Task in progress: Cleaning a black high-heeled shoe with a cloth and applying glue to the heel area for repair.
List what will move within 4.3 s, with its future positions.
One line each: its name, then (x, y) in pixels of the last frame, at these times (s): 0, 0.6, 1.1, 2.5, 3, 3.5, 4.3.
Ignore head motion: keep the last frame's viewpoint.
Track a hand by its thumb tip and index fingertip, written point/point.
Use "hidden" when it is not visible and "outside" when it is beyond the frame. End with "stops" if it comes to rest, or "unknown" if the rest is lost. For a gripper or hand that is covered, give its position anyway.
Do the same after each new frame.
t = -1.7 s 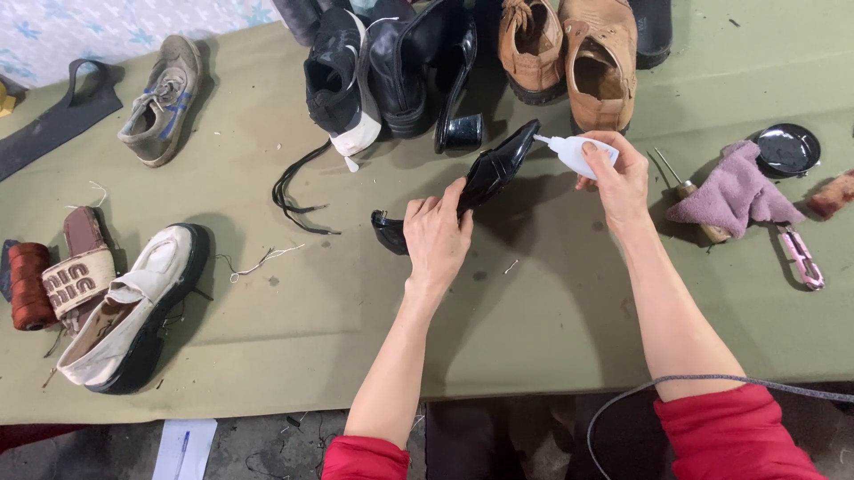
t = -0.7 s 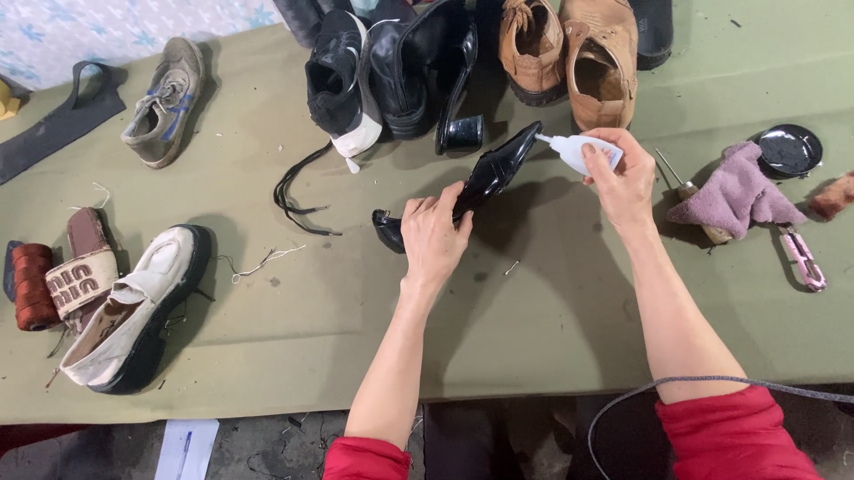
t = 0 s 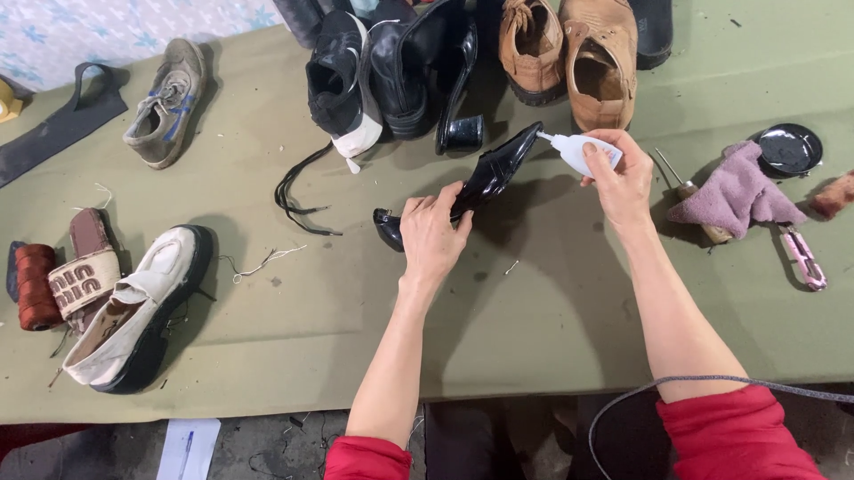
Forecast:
small white glue bottle: (583, 153) (575, 158) (577, 156) (571, 160) (567, 166) (558, 173) (575, 157)
right hand: (587, 146)/(586, 139) (578, 152)/(577, 143) (580, 150)/(579, 142) (571, 155)/(572, 146) (566, 160)/(565, 151) (557, 167)/(555, 159) (578, 151)/(575, 143)

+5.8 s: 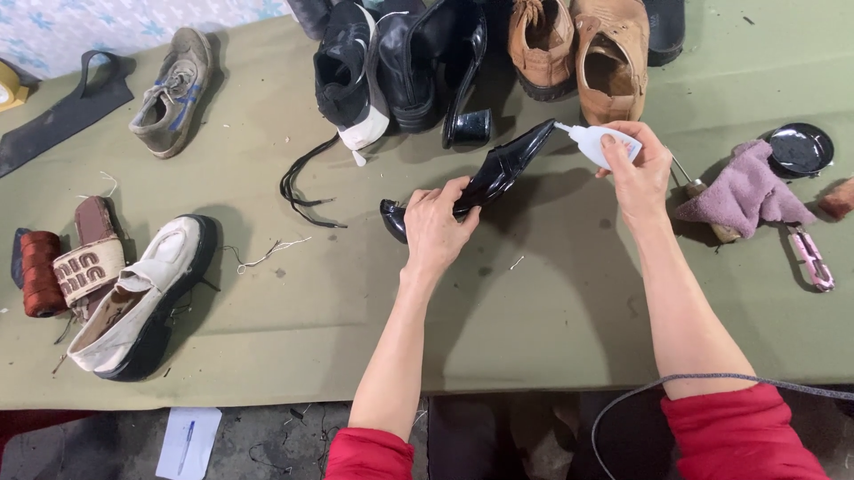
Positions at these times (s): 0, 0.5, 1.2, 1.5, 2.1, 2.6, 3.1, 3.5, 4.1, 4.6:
glossy black pointed high-heeled shoe: (479, 188) (479, 188) (478, 188) (478, 187) (479, 187) (478, 187) (478, 186) (465, 196) (461, 200) (460, 201)
small white glue bottle: (602, 145) (596, 149) (590, 154) (588, 155) (592, 151) (588, 153) (572, 165) (548, 185) (538, 198) (529, 198)
left hand: (474, 210)/(467, 184) (474, 211)/(466, 184) (474, 211)/(466, 185) (474, 210)/(465, 184) (474, 210)/(466, 184) (474, 210)/(465, 184) (472, 208)/(466, 172) (459, 214)/(407, 165) (440, 211)/(353, 184) (446, 210)/(363, 182)
right hand: (603, 138)/(603, 133) (600, 141)/(598, 134) (593, 148)/(592, 139) (591, 150)/(592, 139) (594, 147)/(595, 136) (590, 148)/(590, 137) (574, 153)/(570, 147) (552, 175)/(548, 168) (536, 190)/(533, 182) (530, 196)/(528, 186)

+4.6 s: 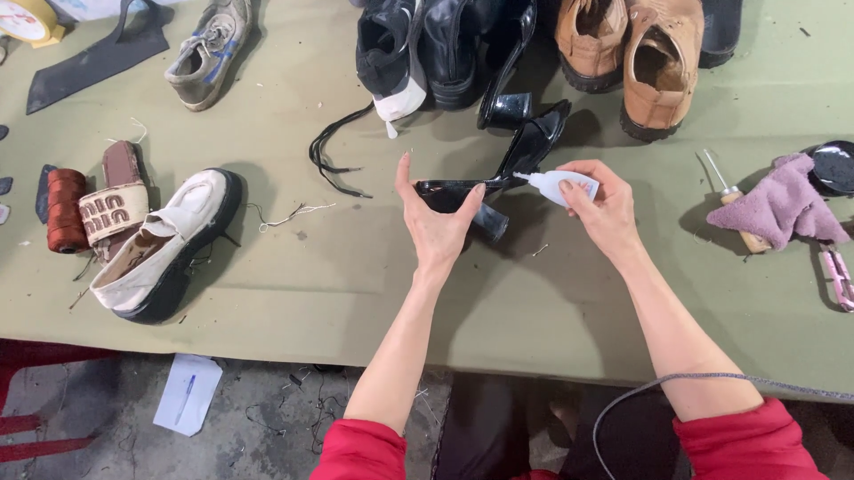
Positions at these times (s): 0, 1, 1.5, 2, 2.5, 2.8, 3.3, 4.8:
small white glue bottle: (562, 187) (558, 185) (562, 184) (569, 179) (576, 176) (578, 175) (590, 167) (552, 190)
left hand: (480, 187)/(399, 150) (479, 187)/(411, 159) stops
right hand: (563, 184)/(562, 174) (560, 183)/(561, 173) (563, 182)/(563, 170) (572, 176)/(572, 167) (579, 172)/(581, 164) (582, 171)/(583, 162) (594, 162)/(593, 155) (554, 187)/(556, 175)

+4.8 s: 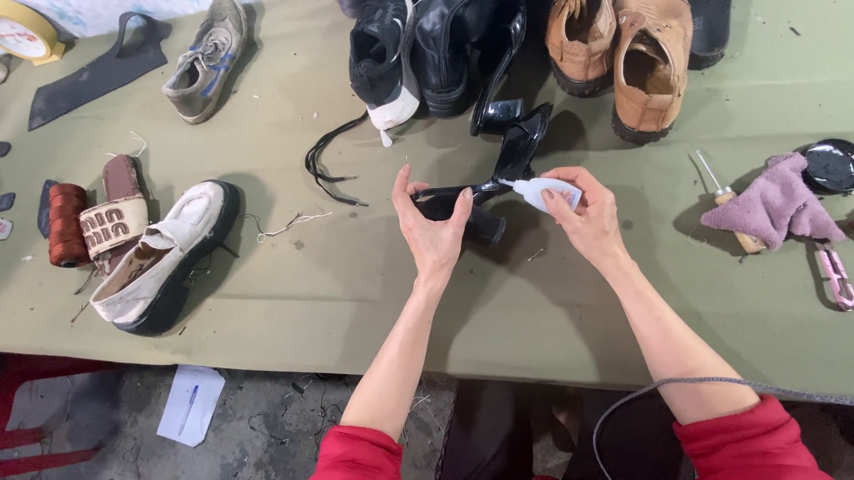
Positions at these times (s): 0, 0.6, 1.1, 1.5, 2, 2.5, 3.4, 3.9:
small white glue bottle: (546, 195) (556, 186) (565, 184) (572, 179) (574, 178) (581, 172) (634, 143) (633, 141)
left hand: (469, 193)/(407, 167) (468, 192)/(406, 167) (468, 192)/(406, 168) (469, 194)/(407, 168) (470, 193)/(408, 167) (471, 194)/(409, 166) (464, 193)/(398, 166) (452, 189)/(388, 176)
right hand: (548, 192)/(549, 179) (558, 185)/(559, 174) (565, 181)/(566, 170) (573, 175)/(575, 165) (576, 174)/(577, 165) (584, 169)/(586, 161) (651, 140)/(629, 139) (635, 142)/(636, 133)

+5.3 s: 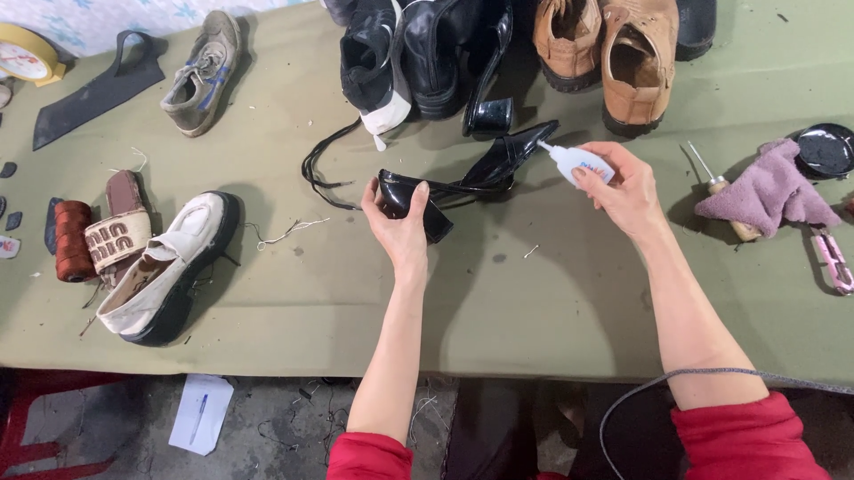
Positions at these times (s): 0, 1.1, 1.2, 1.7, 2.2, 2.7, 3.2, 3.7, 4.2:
small white glue bottle: (579, 165) (580, 165) (582, 165) (542, 189) (541, 188) (541, 188) (563, 171) (570, 167) (570, 167)
left hand: (428, 183)/(374, 180) (427, 184)/(375, 182) (428, 184)/(374, 181) (444, 187)/(382, 182) stops
right hand: (576, 170)/(583, 151) (577, 168)/(582, 151) (577, 168)/(581, 151) (541, 197)/(542, 175) (539, 198)/(541, 174) (539, 200)/(542, 175) (559, 180)/(564, 159) (564, 176)/(570, 154) (563, 175)/(570, 153)

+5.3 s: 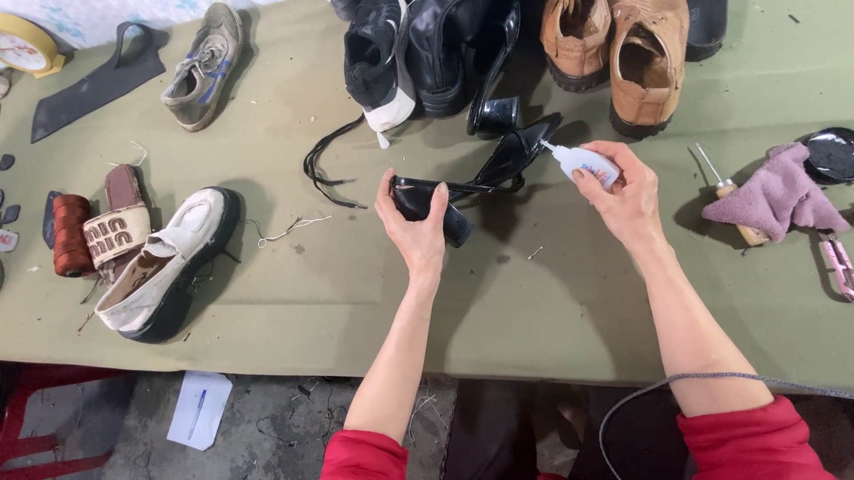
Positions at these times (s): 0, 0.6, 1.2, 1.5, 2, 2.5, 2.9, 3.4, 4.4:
right hand: (577, 175)/(586, 155) (578, 175)/(585, 157) (582, 172)/(591, 154) (582, 173)/(590, 155) (589, 171)/(596, 153) (590, 168)/(597, 151) (590, 167)/(598, 150) (593, 164)/(600, 148) (572, 179)/(582, 162)

